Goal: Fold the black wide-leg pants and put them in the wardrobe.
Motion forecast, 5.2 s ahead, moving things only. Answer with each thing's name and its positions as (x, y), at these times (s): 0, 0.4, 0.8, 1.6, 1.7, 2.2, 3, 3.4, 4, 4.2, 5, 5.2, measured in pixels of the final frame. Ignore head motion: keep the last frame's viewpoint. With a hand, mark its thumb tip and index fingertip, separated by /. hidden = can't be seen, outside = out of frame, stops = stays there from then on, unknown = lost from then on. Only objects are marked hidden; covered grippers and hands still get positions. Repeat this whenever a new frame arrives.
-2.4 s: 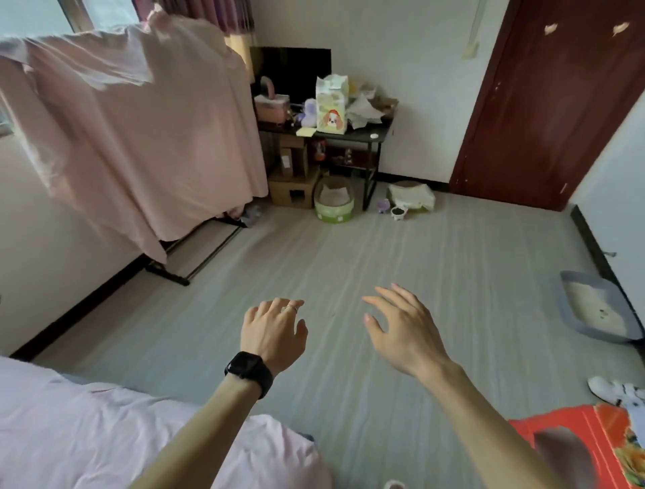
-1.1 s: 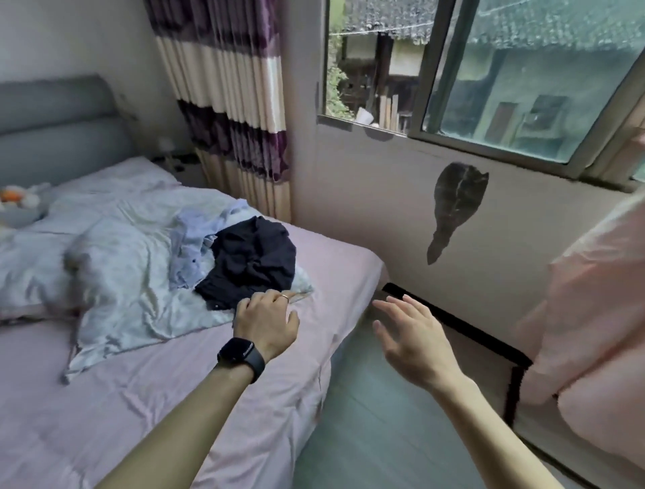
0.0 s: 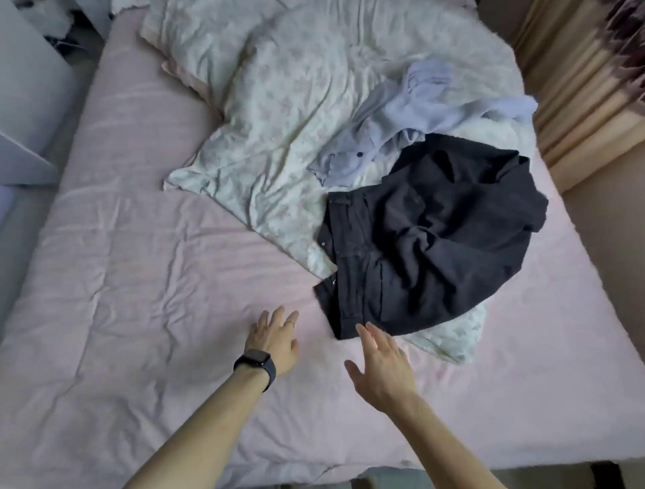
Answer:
black wide-leg pants: (435, 234) (426, 237) (436, 242) (633, 352) outside hidden hidden hidden (169, 319) (225, 295) (285, 183) (285, 183)
left hand: (294, 337)/(294, 309) (282, 362)/(283, 330) (345, 325)/(352, 246) outside outside unknown
right hand: (347, 356)/(362, 319) (356, 336)/(351, 325) (404, 331)/(391, 314) unknown

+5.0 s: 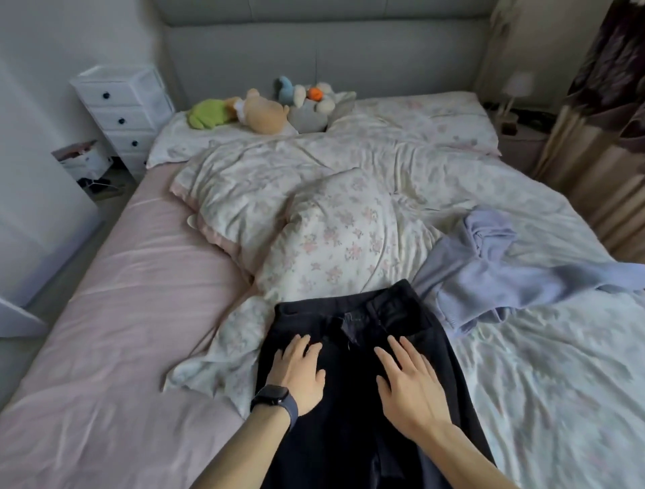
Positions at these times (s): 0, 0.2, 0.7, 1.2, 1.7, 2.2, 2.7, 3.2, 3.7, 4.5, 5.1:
black wide-leg pants: (361, 413) (361, 413) (361, 413) (361, 413) outside outside outside outside outside outside outside
left hand: (322, 364)/(320, 337) (334, 365)/(330, 333) (327, 486)/(324, 440) outside outside outside outside unknown
right hand: (379, 374)/(378, 342) (379, 376)/(387, 341) outside/(409, 447) outside outside outside outside outside unknown

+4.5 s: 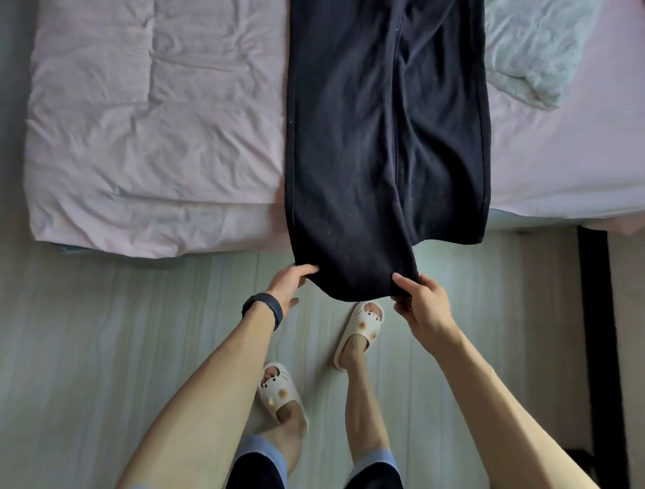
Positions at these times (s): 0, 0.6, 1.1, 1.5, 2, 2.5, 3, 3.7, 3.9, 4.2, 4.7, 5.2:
black wide-leg pants: (383, 116) (382, 118) (381, 116) (377, 115) (365, 96) (377, 95) (374, 82) (374, 82) (374, 82) (374, 82) (366, 65) (371, 50)
left hand: (318, 270)/(314, 267) (267, 292)/(275, 290) (287, 289)/(271, 285) (268, 308)/(260, 281) (409, 234)/(384, 232) (418, 236)/(418, 255) (417, 274)/(400, 261) (488, 89)/(472, 78) (486, 72)/(465, 66) (488, 90)/(453, 97) (481, 115)/(458, 116) (417, 100)/(407, 78)
right hand: (393, 279)/(394, 281) (387, 287)/(396, 294) (384, 288)/(394, 301) (370, 322)/(376, 314) (476, 233)/(498, 226) (524, 228)/(518, 242) (495, 284)/(497, 275) (550, 40)/(546, 26) (542, 0)/outside outside outside outside

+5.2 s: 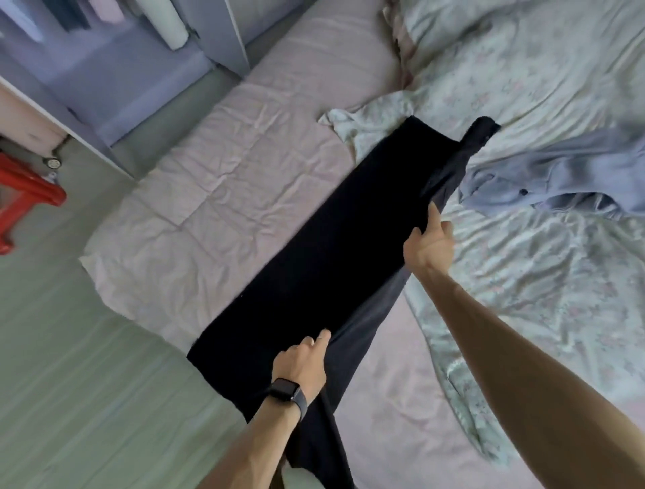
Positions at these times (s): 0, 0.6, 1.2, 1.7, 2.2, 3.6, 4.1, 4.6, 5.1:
black wide-leg pants: (343, 272) (331, 259) (326, 267) (313, 277) (309, 300) (339, 288) (339, 288) (331, 276) (329, 274)
left hand: (311, 354)/(326, 327) (251, 293)/(245, 285) (260, 348)/(245, 335) (227, 423)/(213, 430) (170, 446)/(173, 443) (142, 383)/(154, 367) (185, 359)/(192, 342) (187, 328)/(190, 332) (250, 284)/(250, 275)
right hand: (421, 231)/(433, 205) (316, 253)/(332, 233) (269, 405)/(293, 372) (213, 475)/(221, 450) (154, 468)/(162, 460) (169, 423)/(184, 428) (196, 403)/(224, 395) (226, 395)/(261, 378) (264, 339)/(288, 321)

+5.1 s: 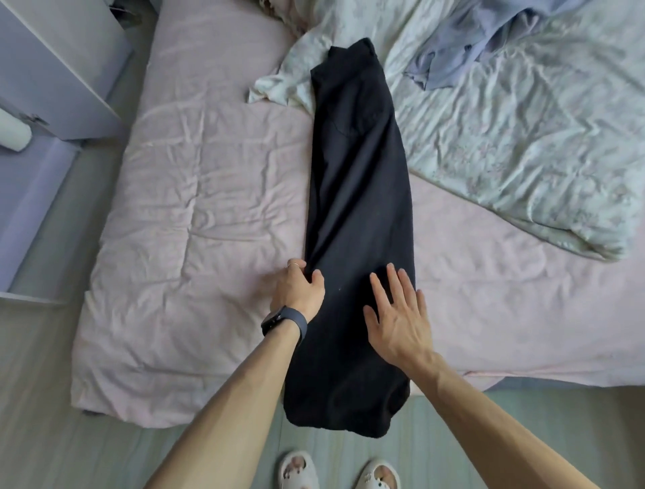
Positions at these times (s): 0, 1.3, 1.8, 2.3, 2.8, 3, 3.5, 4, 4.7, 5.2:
black wide-leg pants: (358, 232) (359, 240) (359, 219) (356, 204) (357, 199) (360, 201) (364, 236) (364, 236) (364, 236) (359, 227)
left hand: (314, 268)/(304, 264) (318, 134)/(310, 141) (325, 80)/(313, 89) (327, 56)/(320, 51) (337, 45)/(336, 29) (337, 49)/(335, 40) (350, 75)/(348, 57) (343, 98)/(346, 76) (320, 302)/(309, 272) (301, 385)/(292, 367)
right hand: (369, 306)/(377, 273) (372, 155)/(382, 133) (366, 105)/(379, 103) (366, 80)/(387, 61) (372, 41)/(386, 46) (376, 42)/(385, 49) (359, 75)/(366, 55) (359, 97)/(371, 73) (393, 312)/(418, 293) (382, 408)/(404, 389)

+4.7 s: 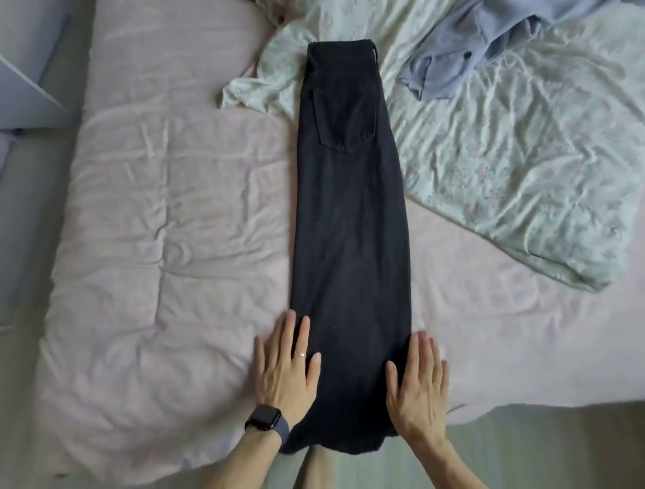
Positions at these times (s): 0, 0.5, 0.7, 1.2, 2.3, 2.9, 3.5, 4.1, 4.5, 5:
black wide-leg pants: (351, 247) (345, 237) (350, 243) (354, 264) (353, 298) (354, 263) (348, 268) (339, 253) (345, 261) (349, 233)
left hand: (315, 355)/(302, 319) (297, 440)/(286, 419) (300, 447)/(291, 434) outside outside outside (278, 255)/(298, 232) (298, 133)/(301, 131) (290, 119)/(297, 118) (282, 67)/(290, 65)
right hand: (392, 364)/(416, 338) (380, 454)/(400, 431) (369, 456)/(388, 430) outside outside outside (506, 309)/(488, 278) (421, 124)/(417, 114) (400, 116)/(402, 127) (380, 61)/(383, 63)

